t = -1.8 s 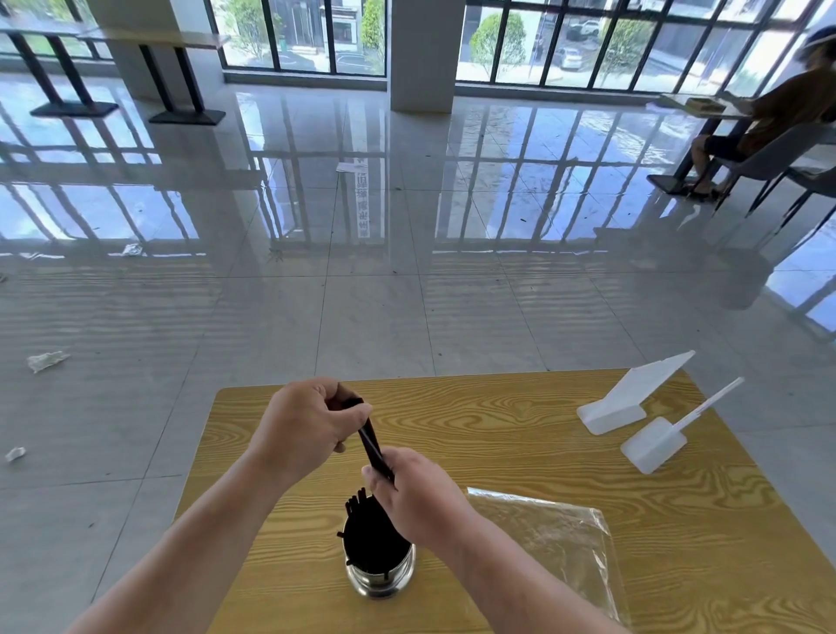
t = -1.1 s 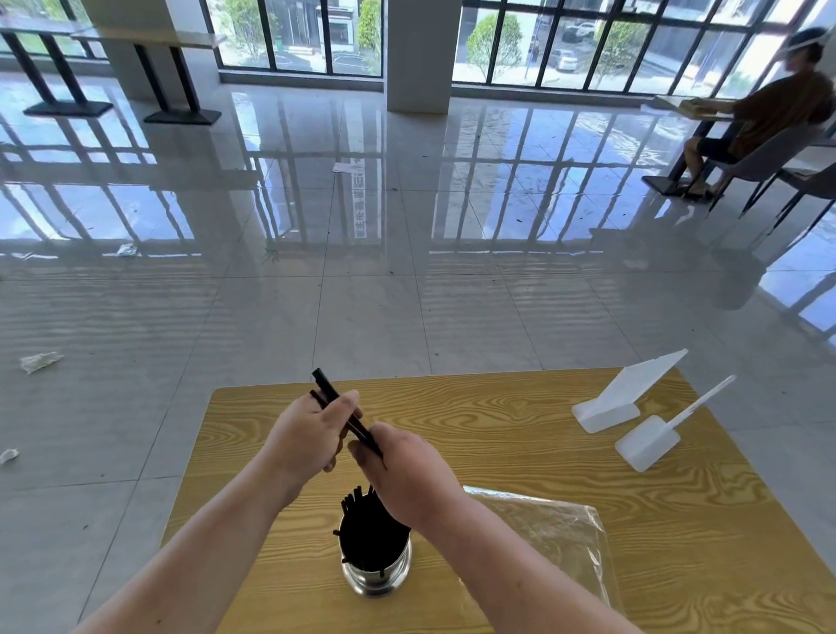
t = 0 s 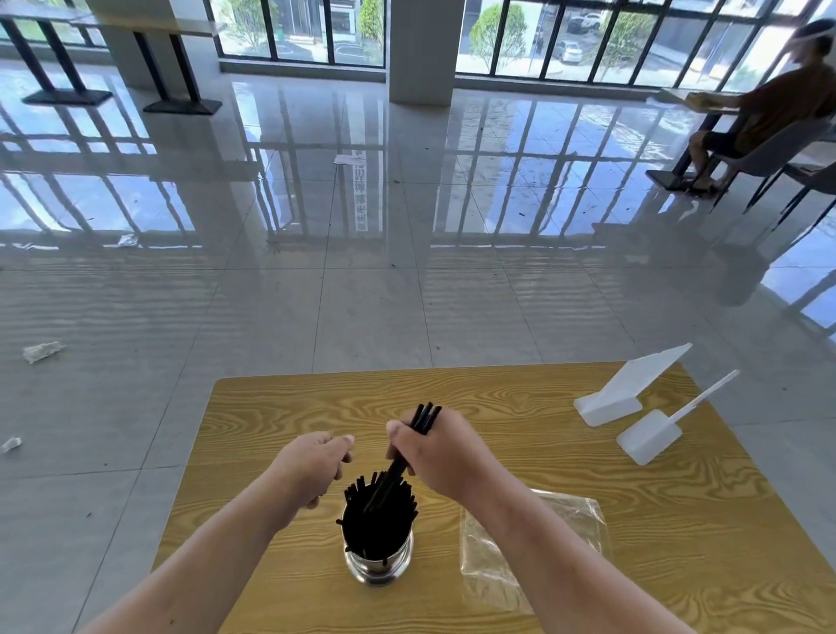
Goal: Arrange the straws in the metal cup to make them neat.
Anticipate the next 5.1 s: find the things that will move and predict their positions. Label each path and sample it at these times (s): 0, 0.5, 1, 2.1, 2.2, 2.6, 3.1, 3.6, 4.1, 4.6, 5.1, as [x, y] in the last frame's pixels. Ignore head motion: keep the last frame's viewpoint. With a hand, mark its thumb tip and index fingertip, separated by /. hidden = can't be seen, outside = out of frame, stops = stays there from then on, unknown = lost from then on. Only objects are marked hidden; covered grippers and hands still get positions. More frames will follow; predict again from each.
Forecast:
bunch of black straws: hidden hidden hidden hidden hidden [386, 481] [381, 477] [364, 441] [365, 410] [388, 423] [382, 438]
left hand: [347, 434]/[346, 463] [381, 488]/[370, 455] [387, 497]/[390, 471] [393, 503]/[392, 503] [387, 496]/[380, 505] [389, 490]/[378, 501] [391, 489]/[389, 494] [374, 443]/[368, 443] [379, 408]/[375, 420] [384, 408]/[390, 418] [359, 370]/[367, 371]
right hand: [392, 422]/[393, 456] [398, 492]/[408, 468] [403, 503]/[406, 485] [387, 478]/[392, 476] [392, 477]/[398, 472] [403, 491]/[408, 467] [400, 496]/[403, 464] [391, 485]/[391, 469] [375, 447]/[371, 467] [365, 436]/[362, 461] [366, 472]/[373, 502]

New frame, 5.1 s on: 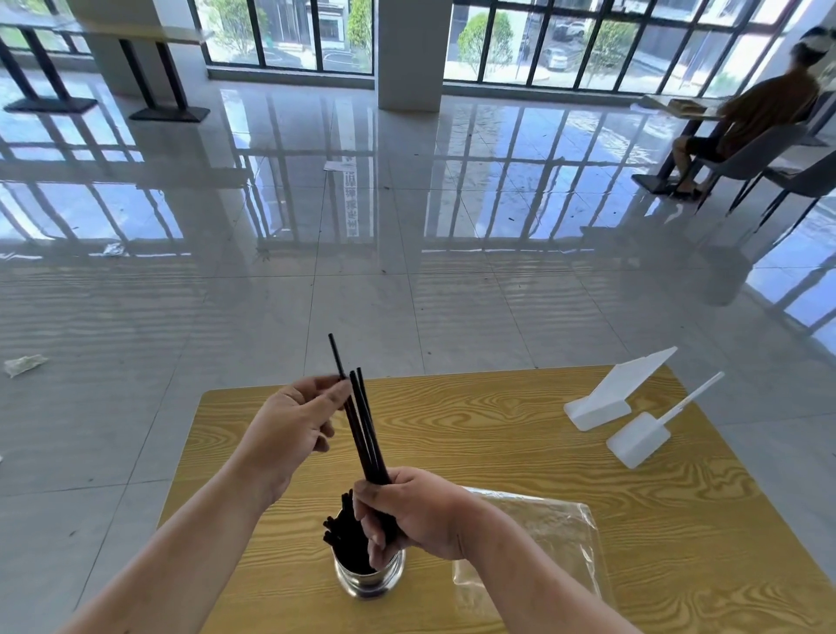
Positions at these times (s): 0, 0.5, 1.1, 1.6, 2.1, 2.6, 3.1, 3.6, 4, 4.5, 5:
bunch of black straws: [370, 451] [360, 463] [357, 457] [390, 422] [404, 456] hidden hidden hidden hidden hidden hidden
bunch of black straws: hidden hidden hidden hidden hidden hidden hidden hidden [344, 485] [353, 437] [363, 472]
single black straw: hidden hidden hidden [350, 456] [393, 536] hidden hidden hidden hidden hidden hidden
left hand: [345, 383]/[353, 384] [333, 375]/[358, 368] [338, 395]/[337, 408] [366, 446]/[353, 476] [345, 445]/[339, 469] [356, 522]/[337, 480] [342, 525]/[342, 524] [349, 496]/[344, 500] [340, 463]/[334, 466] [328, 397]/[330, 397] [329, 414]/[321, 420]
right hand: [354, 486]/[360, 517] [358, 509]/[366, 540] [362, 497]/[344, 491] [381, 434]/[362, 431] [393, 426]/[396, 463] [380, 482]/[388, 486] [401, 484]/[403, 499] [396, 481]/[397, 495] [386, 479]/[385, 484] [357, 473]/[341, 477] [365, 503]/[329, 493]

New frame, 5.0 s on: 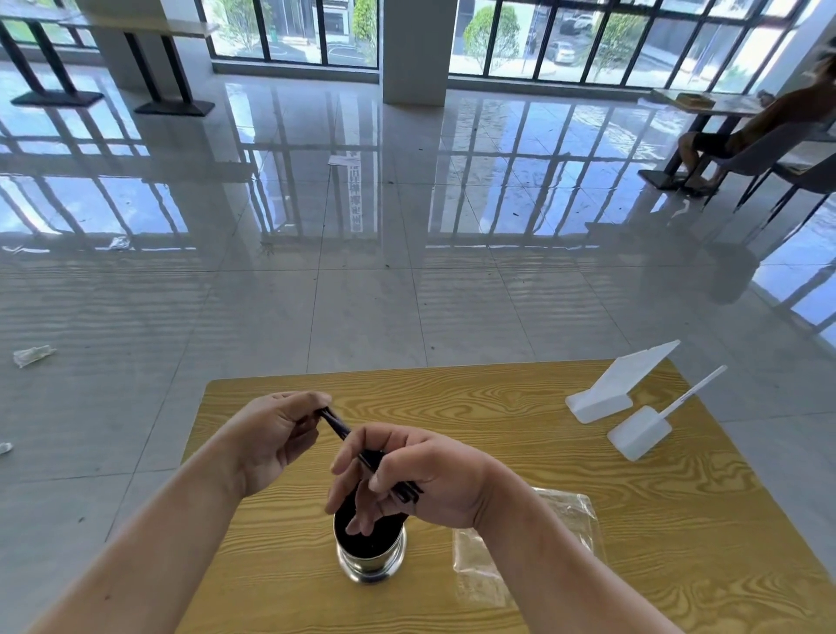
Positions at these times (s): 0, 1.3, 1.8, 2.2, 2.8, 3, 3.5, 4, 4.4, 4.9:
bunch of black straws: [366, 455] [398, 450] hidden hidden hidden hidden hidden hidden hidden hidden
bunch of black straws: hidden hidden hidden hidden [367, 432] [356, 421] [387, 431] hidden hidden hidden
left hand: [332, 400]/[325, 405] [344, 462]/[343, 472] [350, 514]/[339, 497] [346, 489]/[336, 494] [348, 401]/[347, 399] [321, 376]/[321, 382] [354, 444]/[355, 457] [355, 489]/[343, 466] [355, 481]/[355, 464] [375, 480]/[372, 466]
right hand: [367, 483]/[332, 472] [384, 425]/[412, 463] [385, 486]/[393, 495] [386, 485]/[393, 497] [350, 463]/[353, 451] [364, 457]/[347, 426] [390, 390]/[379, 429] [357, 493]/[370, 497] [400, 512]/[407, 484] [394, 510]/[398, 504]

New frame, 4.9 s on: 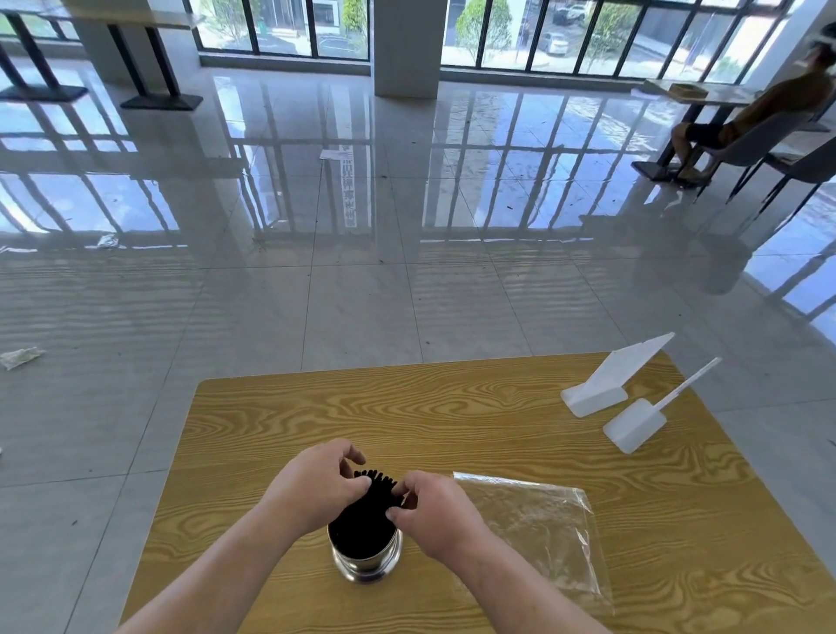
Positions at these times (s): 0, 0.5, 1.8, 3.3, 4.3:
bunch of black straws: hidden [397, 470] [415, 428] hidden hidden
left hand: [369, 480]/[365, 466] [396, 513]/[391, 479] [383, 397]/[386, 447] [363, 474]/[364, 469] [411, 474]/[399, 438]
right hand: [389, 510]/[392, 504] [400, 458]/[403, 460] [389, 428]/[391, 449] [375, 488]/[378, 493] [398, 405]/[404, 411]

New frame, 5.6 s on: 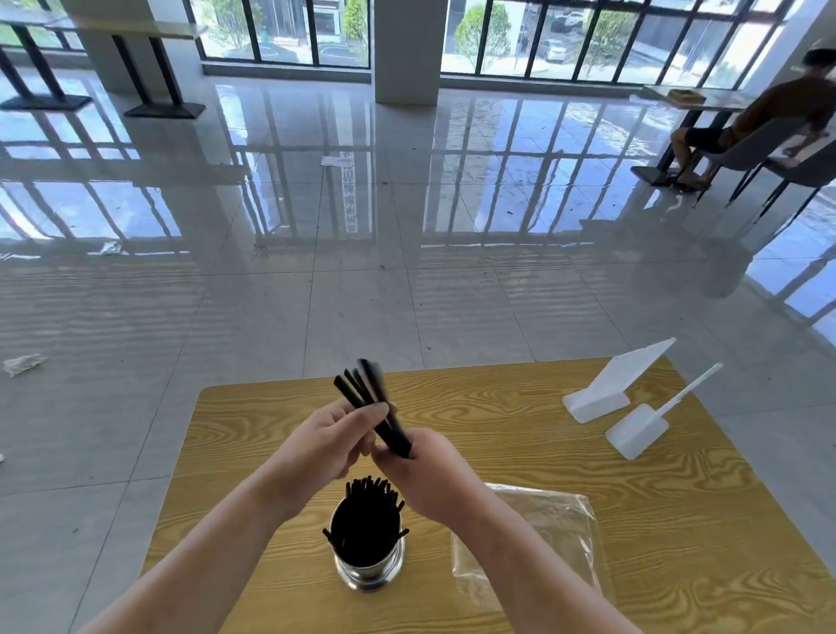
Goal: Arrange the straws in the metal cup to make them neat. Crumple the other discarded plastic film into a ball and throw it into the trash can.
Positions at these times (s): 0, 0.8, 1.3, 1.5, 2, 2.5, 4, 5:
clear plastic film: [539, 539] [539, 539] [539, 539] [539, 539] [539, 539] [539, 539] [554, 539] outside
left hand: [380, 407]/[392, 420] [395, 470]/[367, 467] [410, 464]/[385, 448] [426, 469]/[405, 440] [486, 475]/[463, 430] [525, 520]/[503, 464] [534, 545]/[537, 541] outside/[645, 597]
right hand: [374, 449]/[386, 475] [359, 506]/[370, 495] [384, 492]/[390, 470] [401, 483]/[408, 445] [471, 487]/[483, 438] [534, 519]/[553, 467] [547, 529]/[550, 525] [609, 589]/[562, 563]

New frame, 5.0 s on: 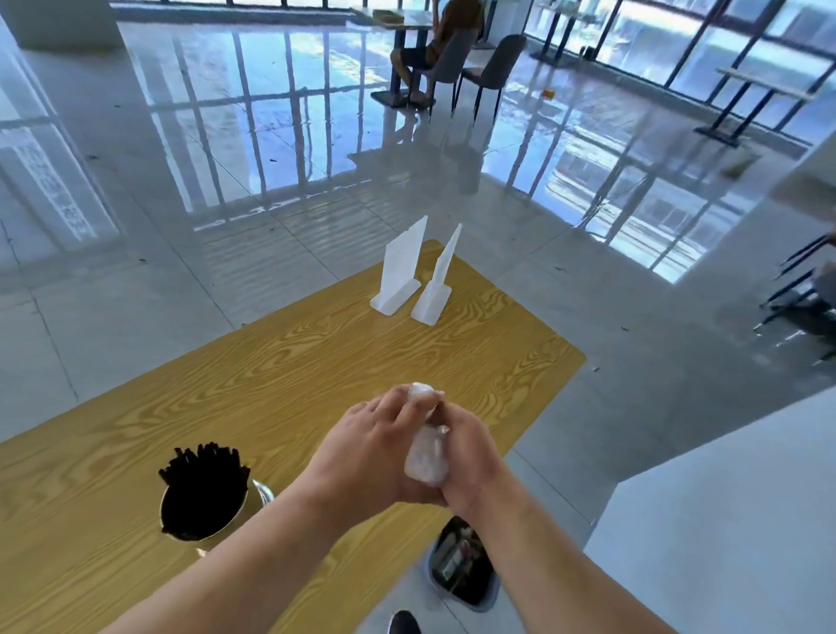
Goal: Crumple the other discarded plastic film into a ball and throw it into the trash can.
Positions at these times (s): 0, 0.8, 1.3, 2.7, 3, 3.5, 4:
clear plastic film: [425, 442] [524, 436] [515, 458] [499, 520] [488, 525] [490, 527] [477, 530]
left hand: [451, 500]/[437, 390] [535, 470]/[498, 421] [503, 492]/[473, 434] [506, 450]/[485, 407] [501, 449]/[487, 411] stops
right hand: [415, 401]/[383, 408] [504, 435]/[507, 424] [502, 460]/[510, 441] [494, 518]/[498, 502] [483, 524]/[489, 508] [484, 527]/[493, 511] [481, 526]/[496, 498]

